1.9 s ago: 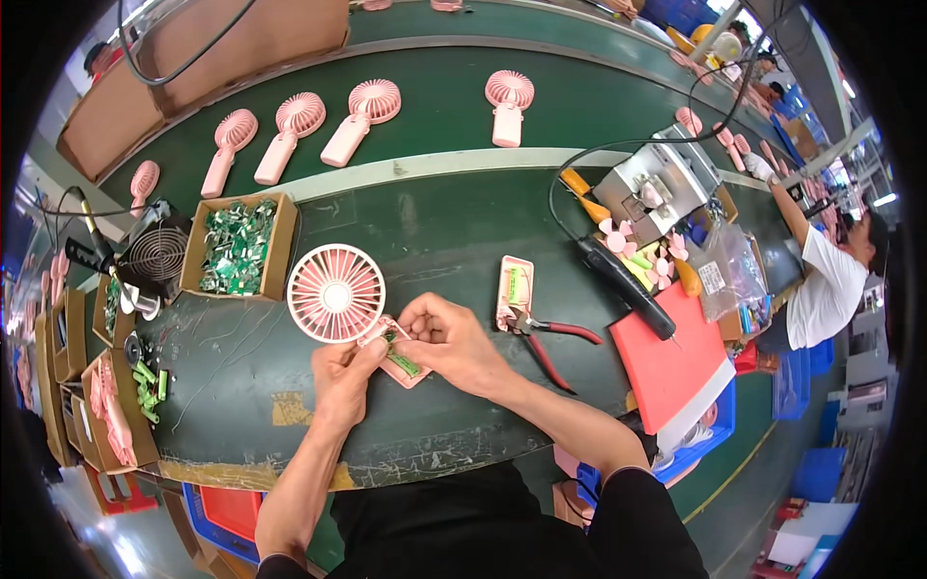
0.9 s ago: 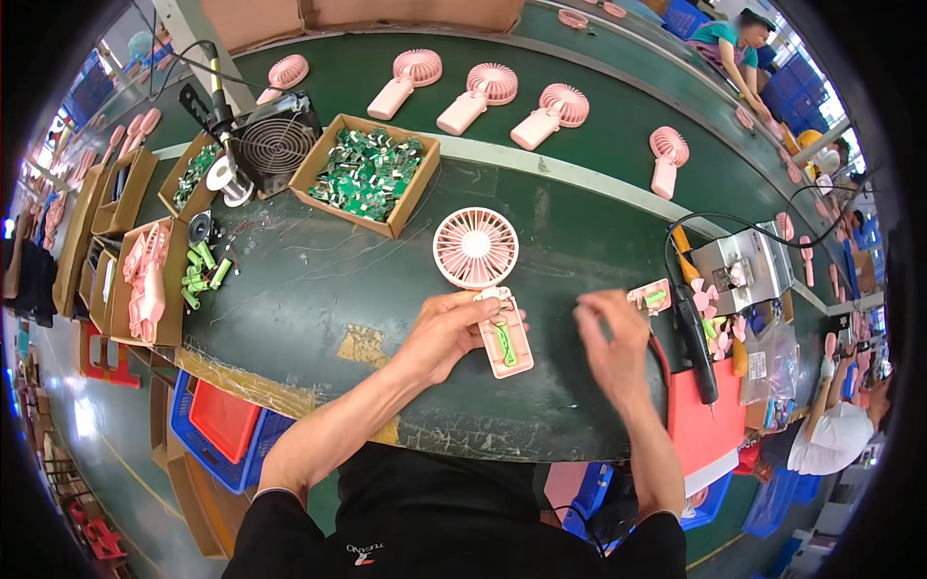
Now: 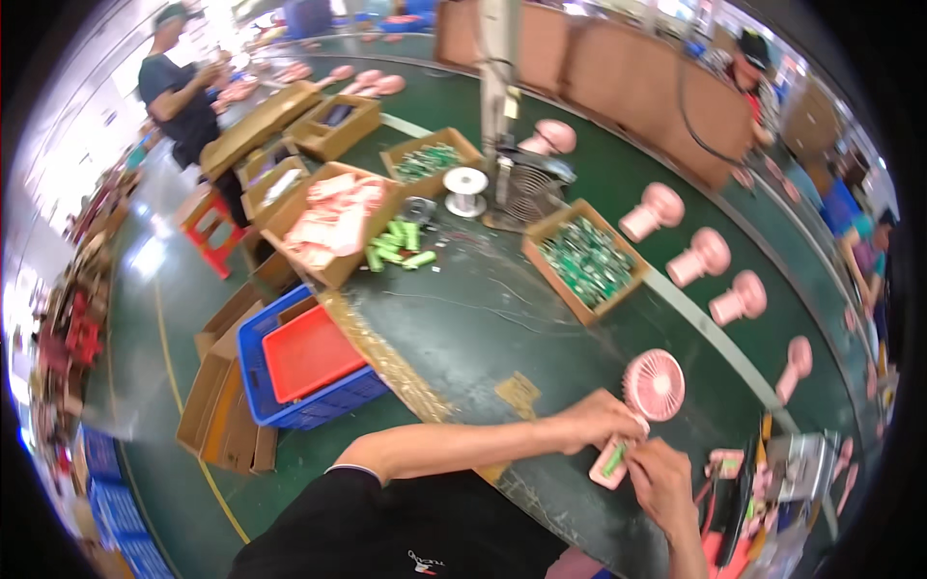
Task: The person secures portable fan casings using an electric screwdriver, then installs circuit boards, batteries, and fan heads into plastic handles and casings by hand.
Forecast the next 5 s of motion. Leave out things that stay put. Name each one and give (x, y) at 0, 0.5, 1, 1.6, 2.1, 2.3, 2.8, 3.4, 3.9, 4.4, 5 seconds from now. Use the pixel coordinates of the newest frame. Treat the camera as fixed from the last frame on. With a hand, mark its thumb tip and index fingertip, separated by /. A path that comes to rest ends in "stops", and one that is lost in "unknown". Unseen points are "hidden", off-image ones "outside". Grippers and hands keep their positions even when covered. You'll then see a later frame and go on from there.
pink fan head with round grille: (655, 385) (523, 379) (380, 361) (305, 394) (464, 355) (569, 389) (621, 383) (631, 375) (632, 375) (625, 369) (634, 365)
pink handle casing with green battery: (614, 457) (532, 484) (381, 443) (337, 447) (452, 444) (535, 467) (595, 456) (625, 449) (626, 440) hidden hidden
pink handle cover: hidden hidden hidden hidden (577, 388) (646, 443) (642, 475) (651, 458) (640, 441) (623, 433) (623, 419)
left hand: (638, 431)/(637, 435) (578, 475)/(578, 479) (379, 411)/(402, 414) (320, 424)/(337, 422) (456, 416)/(472, 418) (555, 445)/(556, 450) (614, 430)/(613, 437) (635, 408)/(638, 423) (634, 391)/(644, 420) (629, 405)/(629, 412) (628, 396)/(628, 394)
right hand: (628, 462)/(629, 455) (564, 509)/(552, 496) (362, 265)/(352, 250) (282, 229)/(272, 204) (581, 395)/(591, 348) (648, 454)/(671, 425) (638, 500)/(660, 473) (638, 479)/(658, 460) (634, 457)/(659, 439) (615, 448)/(638, 438) (610, 442)/(633, 436)

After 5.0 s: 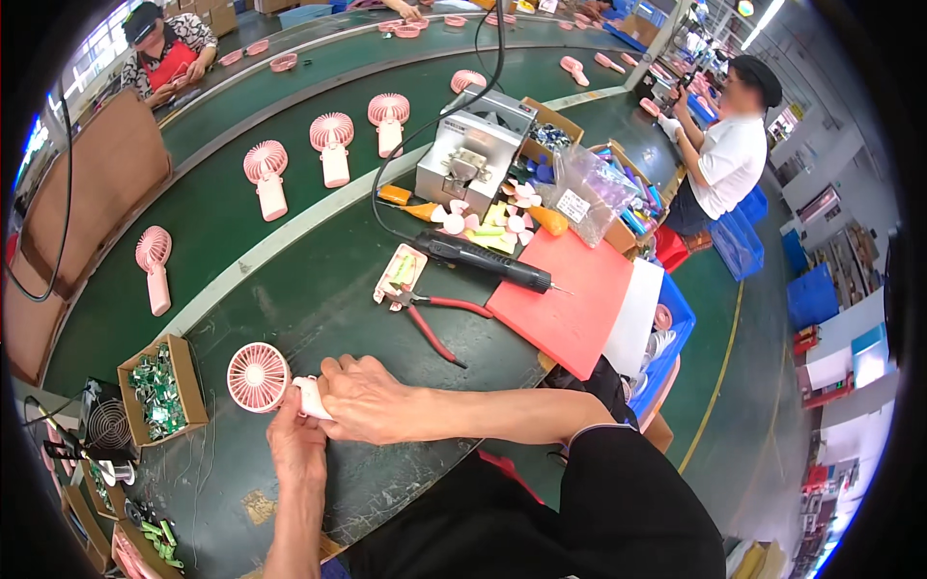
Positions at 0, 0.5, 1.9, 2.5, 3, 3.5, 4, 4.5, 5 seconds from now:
pink fan head with round grille: (258, 376) (207, 353) (257, 331) (262, 329) (262, 327) (258, 318) (242, 323) (248, 313) (321, 362)
pink handle cover: (314, 398) (289, 389) (305, 395) (306, 395) (307, 395) (302, 382) (292, 388) (282, 386) (301, 414)
left hand: (289, 389)/(296, 378) (255, 384)/(261, 360) (311, 384)/(319, 369) (310, 387)/(317, 370) (311, 385)/(317, 365) (325, 388)/(314, 359) (310, 384)/(298, 360) (310, 382)/(297, 365) (332, 437)/(324, 414)
right hand: (332, 422)/(335, 390) (311, 438)/(316, 431) (328, 440)/(312, 424) (328, 443)/(312, 427) (327, 439)/(310, 426) (327, 424)/(312, 419) (313, 427)/(315, 428) (330, 436)/(340, 437) (356, 387)/(298, 329)

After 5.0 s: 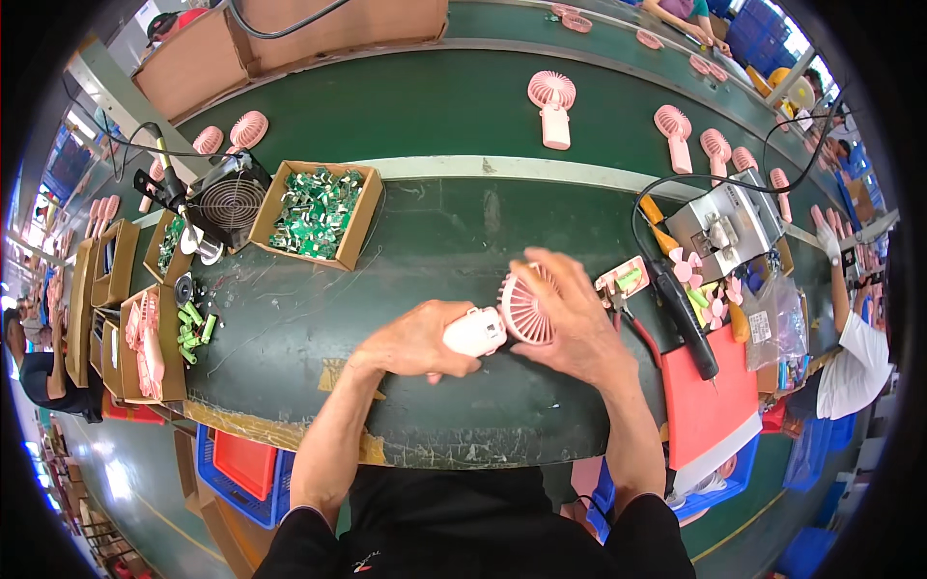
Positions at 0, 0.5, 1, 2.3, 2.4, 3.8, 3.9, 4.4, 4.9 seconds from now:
pink fan head with round grille: (530, 304) (532, 306) (528, 303) (513, 284) (514, 283) (509, 294) stops
pink handle casing with green battery: hidden hidden hidden (427, 343) (427, 342) (434, 387) stops
pink handle cover: (474, 333) (470, 316) (478, 310) (419, 229) stops
small green circuit board: hidden hidden hidden (471, 318) (471, 317) (477, 326) (482, 330) stops
left hand: (479, 370)/(481, 345) (464, 338)/(467, 301) (466, 337)/(467, 308) (450, 348)/(440, 319) (450, 348)/(440, 319) (467, 336)/(471, 333) (469, 339)/(477, 342) (457, 345)/(465, 351) (462, 345)/(469, 354)
right hand: (526, 342)/(528, 260) (521, 339)/(518, 275) (528, 337)/(514, 273) (491, 334)/(474, 302) (487, 334)/(471, 305) (495, 339)/(481, 303) (491, 346)/(482, 312) (497, 336)/(491, 320) (498, 333)/(490, 320)

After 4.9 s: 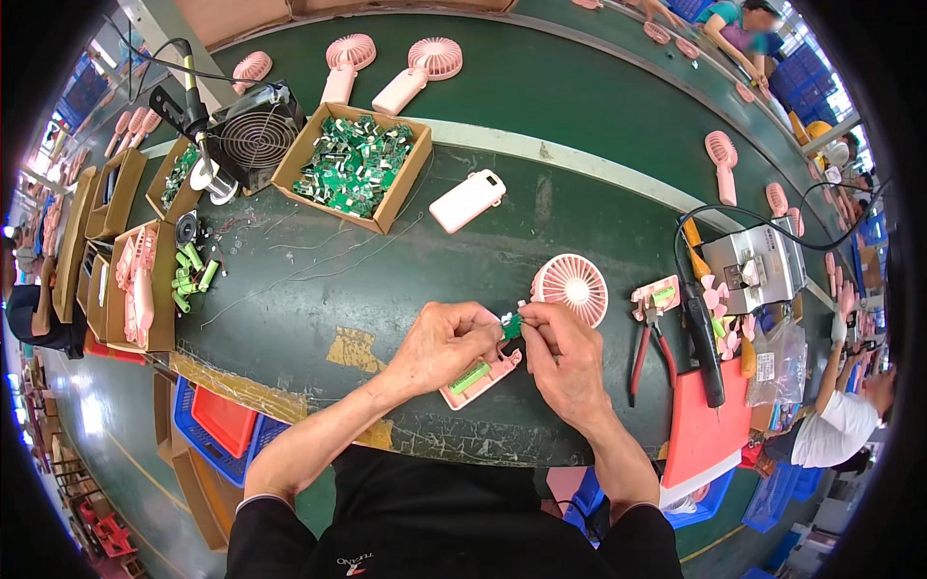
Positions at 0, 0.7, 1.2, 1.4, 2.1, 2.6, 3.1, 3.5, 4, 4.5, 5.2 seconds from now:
small green circuit board: (511, 326) (507, 328) (508, 326) (514, 315) (515, 319) (515, 328) (507, 332) (507, 330) (521, 335) (522, 341) (527, 352)
left hand: (494, 333)/(497, 343) (491, 333)/(493, 342) (490, 333)/(492, 337) (489, 332)/(494, 329) (496, 349)/(493, 317) (508, 354)/(523, 306) (507, 353)/(522, 305) (508, 351)/(516, 305) (510, 345)/(516, 330) (516, 353)/(520, 340) (520, 362)/(526, 350)
right hand: (531, 326)/(527, 311) (528, 327)/(524, 312) (530, 328)/(526, 311) (534, 325)/(531, 304) (514, 339)/(517, 330) (519, 343)/(518, 329) (523, 351)/(524, 335) (522, 347)/(524, 336) (530, 349)/(535, 336) (543, 362)/(542, 345) (560, 371)/(542, 352)

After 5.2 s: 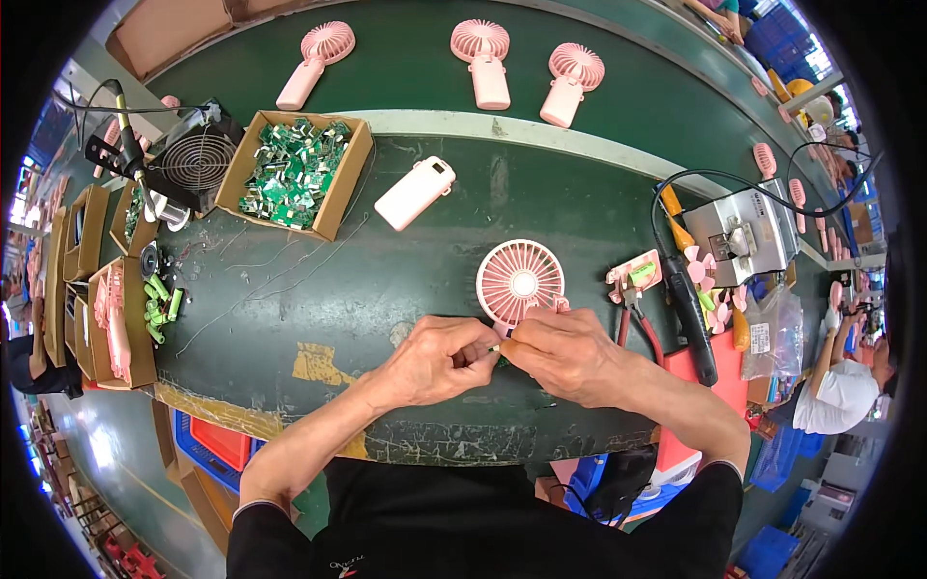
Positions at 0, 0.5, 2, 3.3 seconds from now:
pink fan head with round grille: (521, 282) (521, 282) (519, 282) (193, 311)
pink handle casing with green battery: hidden hidden (579, 409) (220, 273)
small green circuit board: (495, 347) (498, 352) (563, 317) (205, 229)
left hand: (490, 358)/(495, 345) (500, 366)/(501, 349) (534, 330)/(546, 311) (190, 248)/(201, 252)
right hand: (534, 364)/(510, 348) (535, 370)/(512, 352) (572, 330)/(584, 323) (215, 224)/(221, 223)

